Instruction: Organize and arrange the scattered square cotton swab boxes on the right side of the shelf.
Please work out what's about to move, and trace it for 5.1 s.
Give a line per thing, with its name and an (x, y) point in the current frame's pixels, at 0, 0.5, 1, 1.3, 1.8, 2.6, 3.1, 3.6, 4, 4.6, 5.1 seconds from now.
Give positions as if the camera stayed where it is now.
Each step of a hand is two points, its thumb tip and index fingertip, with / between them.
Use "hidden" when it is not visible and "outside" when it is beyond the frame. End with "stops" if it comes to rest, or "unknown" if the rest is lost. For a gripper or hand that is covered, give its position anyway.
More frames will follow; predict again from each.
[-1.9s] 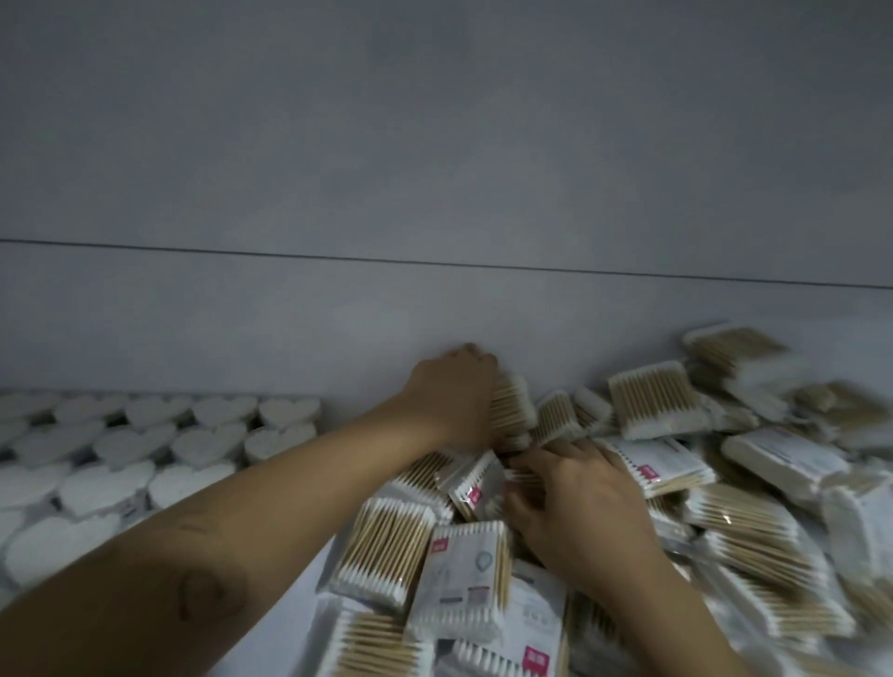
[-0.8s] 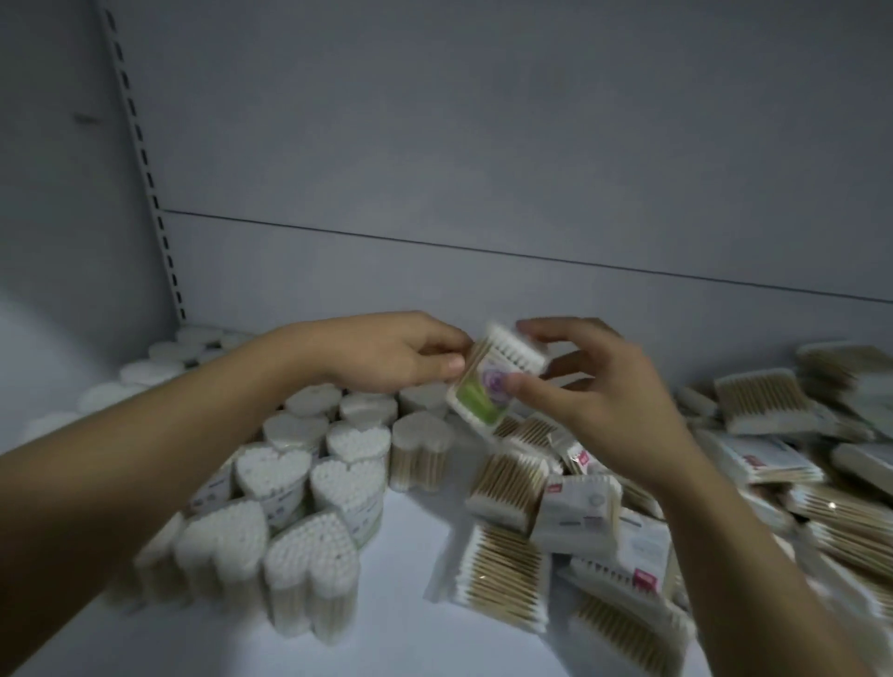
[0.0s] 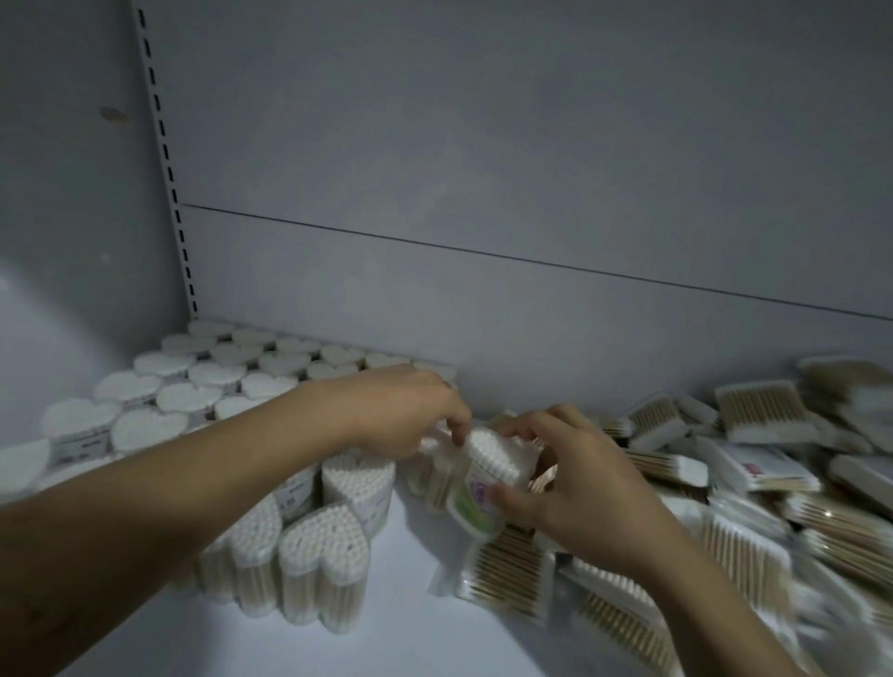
heart-shaped cotton swab box: (487, 482) (498, 494) (462, 504) (439, 486) (432, 477) (418, 485) stops
heart-shaped cotton swab box: (435, 463) (437, 451) (432, 434) (430, 421) (434, 420) (434, 421) (430, 432) stops
square cotton swab pack: hidden hidden hidden hidden hidden hidden hidden hidden hidden (547, 359) (572, 365)
left hand: (427, 431)/(467, 436) (443, 436)/(467, 439) (401, 406)/(444, 419) (443, 429)/(441, 418) (434, 431)/(449, 410) (435, 389)/(459, 396) (439, 384)/(466, 384) (515, 429)/(535, 407) (494, 447)/(504, 415) (533, 364)/(547, 341) (534, 404)/(552, 364)
right hand: (481, 495)/(492, 431) (499, 510)/(498, 440) (498, 497)/(446, 471) (454, 497)/(437, 480) (437, 480)/(432, 462) (417, 484)/(405, 426) (416, 493)/(425, 400) (543, 453)/(544, 417) (545, 459)/(554, 434) (587, 382)/(598, 354) (581, 382)/(604, 338)

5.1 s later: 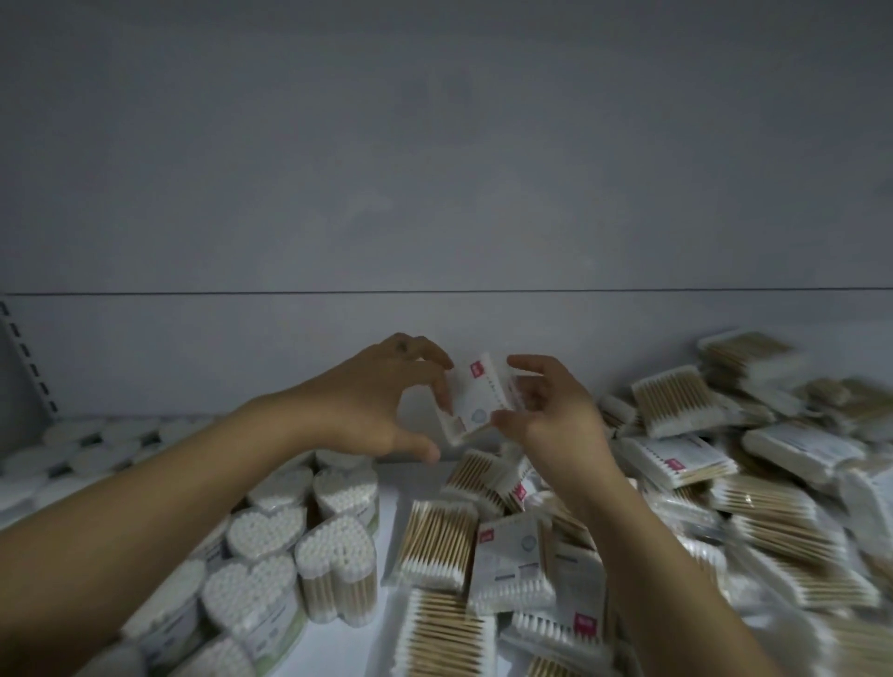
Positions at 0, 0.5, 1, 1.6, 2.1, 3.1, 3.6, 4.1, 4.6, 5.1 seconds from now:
square cotton swab pack: (477, 398) (423, 440) (407, 449) (414, 458) (414, 458) hidden hidden hidden hidden hidden
square cotton swab pack: (437, 543) (437, 543) (437, 543) (437, 543) (433, 528) (415, 450) (408, 460) (414, 461) stops
left hand: (444, 450)/(455, 403) (418, 420)/(430, 398) (387, 412)/(397, 411) (425, 484)/(430, 436) (414, 486)/(432, 448) (425, 430)/(434, 405) (409, 429)/(420, 413) (555, 467)/(526, 427) (701, 529)/(627, 469) (681, 520)/(607, 464)
right hand: (492, 413)/(506, 362) (459, 469)/(462, 405) (466, 503)/(472, 461) (426, 593)/(428, 489) (447, 546)/(445, 493) (462, 511)/(455, 471) (478, 499)/(484, 474) (673, 428)/(664, 403) (691, 510)/(674, 433) (743, 369)/(746, 342)

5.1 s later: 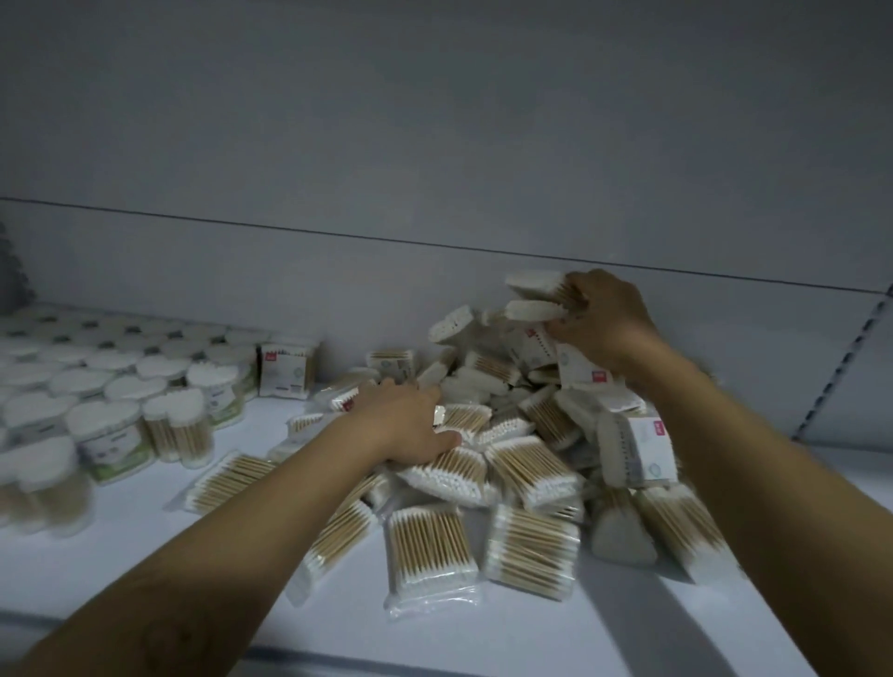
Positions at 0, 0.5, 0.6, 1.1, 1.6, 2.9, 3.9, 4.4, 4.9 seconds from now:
heart-shaped cotton swab box: hidden hidden hidden hidden hidden hidden (390, 412) (85, 417) (37, 396)
left hand: (462, 436)/(434, 392) (525, 390)/(499, 387) (537, 389)/(512, 373) (595, 448)/(574, 366) (593, 392)/(555, 387) (661, 483)/(656, 436) (389, 408)/(379, 372) (74, 421)/(57, 364) (2, 395)/(3, 343)
right hand: (546, 322)/(554, 301) (538, 365)/(530, 284) (576, 322)/(577, 277) (592, 443)/(639, 410) (710, 407)/(760, 381) (658, 491)/(664, 478) (404, 409)/(393, 395) (192, 437)/(177, 393) (165, 433)/(165, 383)

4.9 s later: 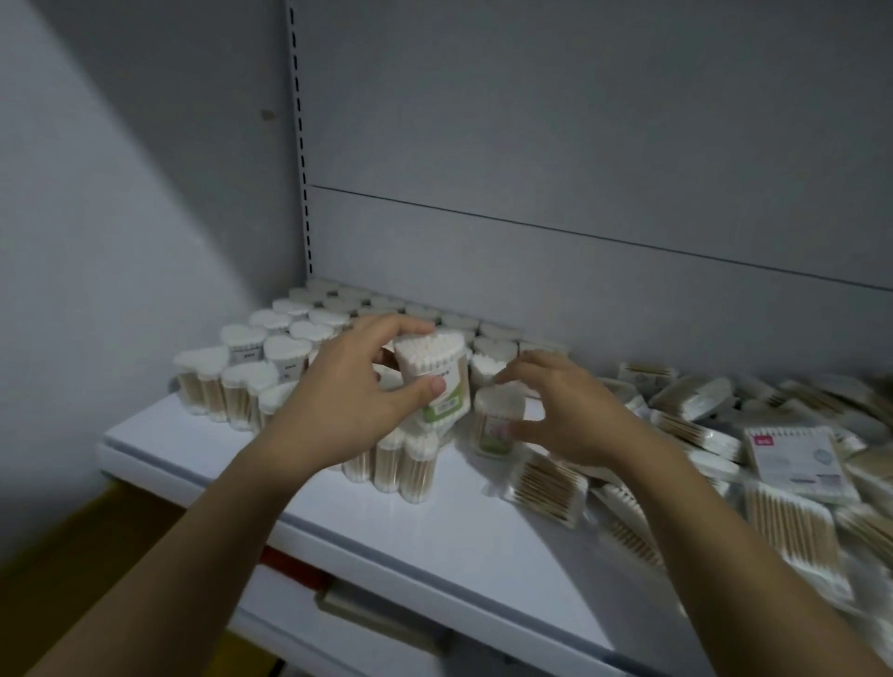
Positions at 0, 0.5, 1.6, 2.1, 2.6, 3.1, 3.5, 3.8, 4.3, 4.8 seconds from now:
heart-shaped cotton swab box: (498, 420) hidden (494, 394) stops
heart-shaped cotton swab box: (434, 378) (472, 443) (489, 430) (484, 424) stops
heart-shaped cotton swab box: hidden hidden hidden hidden outside outside (874, 551) (663, 503) (516, 454) (530, 470)
left hand: (443, 379)/(437, 331) (480, 465)/(485, 400) (493, 438)/(487, 384) (825, 539)/(802, 477) outside outside outside (660, 483)/(648, 468) (531, 474)/(497, 417) (488, 469)/(485, 458)
right hand: (497, 424)/(488, 376) (504, 403)/(490, 384) (541, 402)/(497, 364) (874, 534)/(841, 463) outside outside outside (770, 565)/(727, 490) (545, 447)/(536, 445) (529, 496)/(528, 500)

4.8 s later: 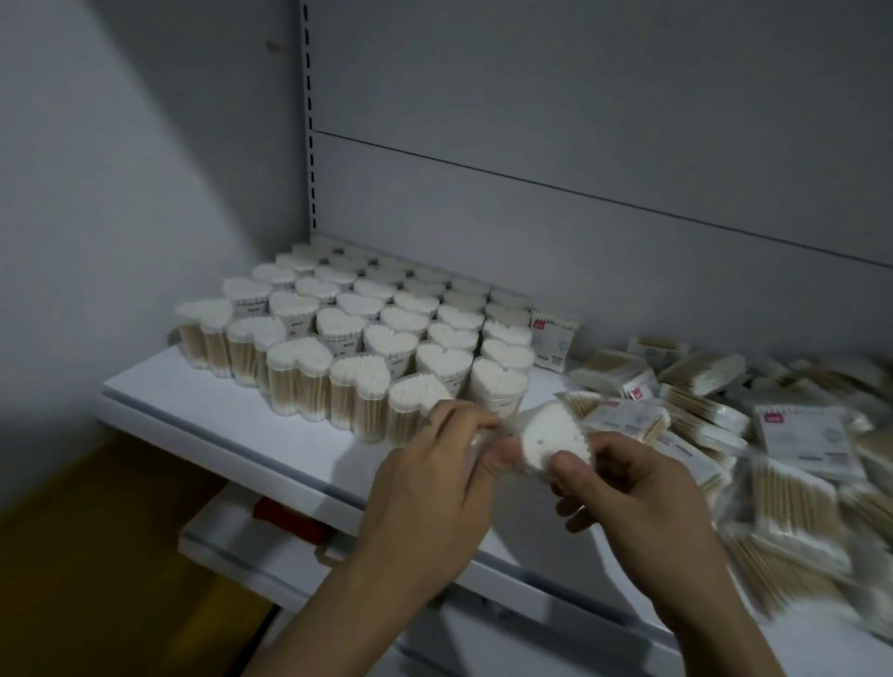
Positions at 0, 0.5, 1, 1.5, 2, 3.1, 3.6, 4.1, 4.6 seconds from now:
square cotton swab pack: (553, 341) (553, 341) (553, 341) (559, 344) (624, 310) hidden hidden hidden hidden
heart-shaped cotton swab box: (548, 438) (484, 436) (483, 433) hidden hidden hidden hidden (466, 450) (466, 450)
heart-shaped cotton swab box: outside outside outside outside outside outside (736, 304) (535, 306) (549, 326)
left hand: (516, 435)/(508, 424) (428, 470)/(437, 407) (482, 400)/(499, 363) (562, 342)/(582, 305) (628, 323)/(636, 286) outside/(843, 363) (769, 323)/(758, 283) (545, 303)/(544, 276) (581, 311)/(586, 290)
right hand: (559, 463)/(550, 467) (479, 416)/(512, 454) (497, 438)/(522, 433) (659, 403)/(648, 388) (690, 395)/(689, 385) outside (768, 275)/(765, 288) (543, 318)/(563, 297) (553, 334)/(561, 291)

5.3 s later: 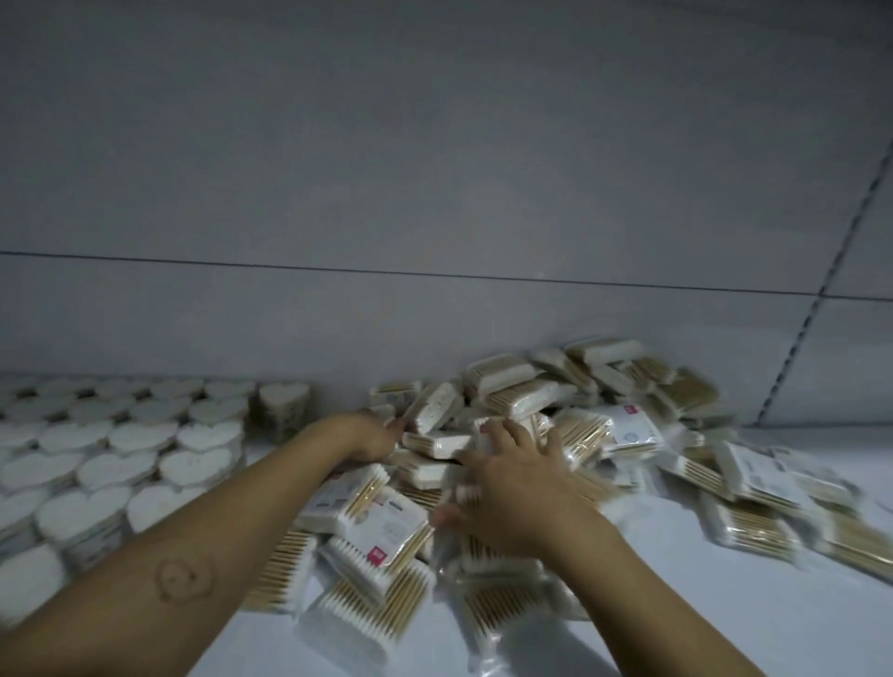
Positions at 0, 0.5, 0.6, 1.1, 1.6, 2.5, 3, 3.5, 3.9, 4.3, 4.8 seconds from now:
left hand: (407, 418)/(388, 429) (405, 415)/(374, 401) (390, 417)/(355, 384) (206, 660)/(196, 584) unknown
right hand: (430, 504)/(454, 445) (479, 488)/(483, 433) (480, 483)/(487, 430) outside/(236, 664) outside outside outside outside outside unknown

